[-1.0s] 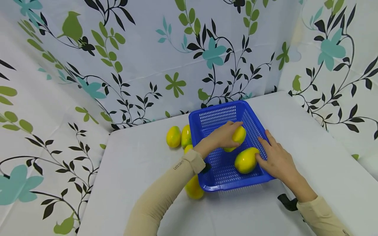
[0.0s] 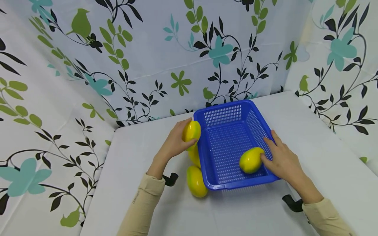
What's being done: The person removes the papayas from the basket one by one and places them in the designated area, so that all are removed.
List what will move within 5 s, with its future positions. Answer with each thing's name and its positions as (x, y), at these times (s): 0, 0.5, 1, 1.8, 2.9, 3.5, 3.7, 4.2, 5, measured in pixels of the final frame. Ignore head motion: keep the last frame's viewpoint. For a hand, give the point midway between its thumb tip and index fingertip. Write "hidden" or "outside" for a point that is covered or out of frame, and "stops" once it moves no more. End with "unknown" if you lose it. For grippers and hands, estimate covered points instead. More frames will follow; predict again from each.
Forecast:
yellow papaya: (191, 134) (177, 148) (176, 159) stops
left hand: (191, 129) (177, 143) (175, 151) (181, 144) (212, 120) (232, 131) (239, 135) (252, 145) (262, 159)

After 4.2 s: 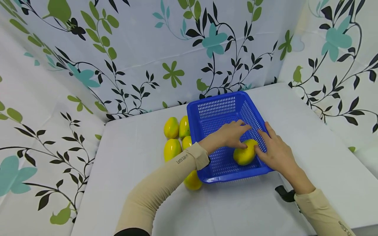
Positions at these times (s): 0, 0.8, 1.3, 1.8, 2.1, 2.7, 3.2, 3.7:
yellow papaya: (246, 152) (249, 157) (246, 151) (236, 138) (222, 131) (185, 134) (166, 160) (168, 182)
left hand: (246, 137) (256, 151) (252, 144) (240, 130) (224, 124) (182, 126) (160, 153) (164, 173)

